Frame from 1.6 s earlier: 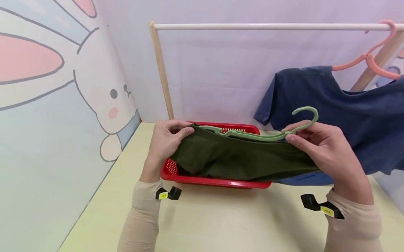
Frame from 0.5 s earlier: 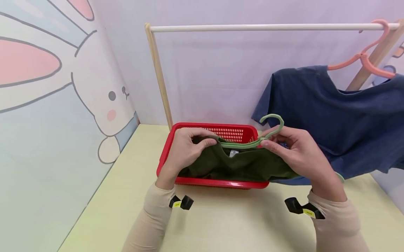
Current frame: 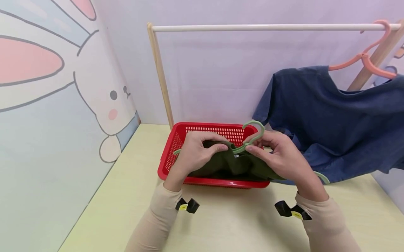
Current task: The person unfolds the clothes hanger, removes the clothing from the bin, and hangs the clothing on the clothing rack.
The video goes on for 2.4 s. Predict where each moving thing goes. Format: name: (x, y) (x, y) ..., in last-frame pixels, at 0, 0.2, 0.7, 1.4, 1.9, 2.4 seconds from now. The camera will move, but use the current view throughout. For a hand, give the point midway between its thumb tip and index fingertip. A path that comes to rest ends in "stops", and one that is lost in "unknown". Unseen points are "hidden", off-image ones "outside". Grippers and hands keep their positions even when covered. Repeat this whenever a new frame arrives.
dark green sleeveless top: (232, 168) (232, 168) (232, 168) (230, 164) (228, 160) (229, 161)
green plastic clothes hanger: (245, 146) (245, 146) (246, 145) (240, 135) (224, 123) (224, 124)
left hand: (230, 146) (231, 147) (228, 149) (215, 144) (202, 137) (202, 137)
right hand: (249, 149) (249, 148) (251, 148) (258, 142) (283, 145) (274, 148)

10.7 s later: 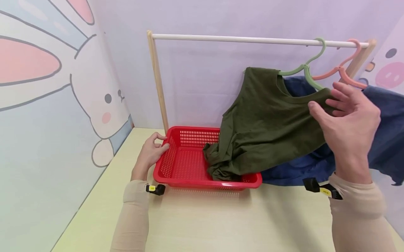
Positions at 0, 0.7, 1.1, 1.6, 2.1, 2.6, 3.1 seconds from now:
right hand: (327, 91) (275, 116) (248, 133) (244, 145) (247, 148) (249, 149) (261, 142)

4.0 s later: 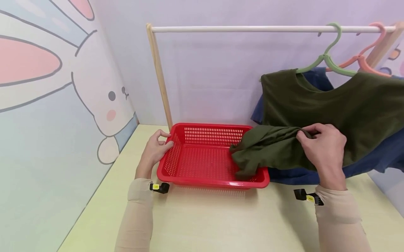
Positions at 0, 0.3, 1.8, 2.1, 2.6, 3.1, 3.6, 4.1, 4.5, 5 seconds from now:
dark green sleeveless top: hidden (315, 118) (316, 118) (315, 119) (307, 115) stops

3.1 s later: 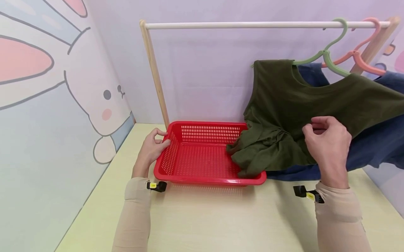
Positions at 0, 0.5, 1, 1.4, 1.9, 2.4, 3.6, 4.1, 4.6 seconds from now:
right hand: (315, 122) (289, 119) (261, 133) (253, 142) (253, 145) (254, 146) (262, 139) (272, 134) (289, 128)

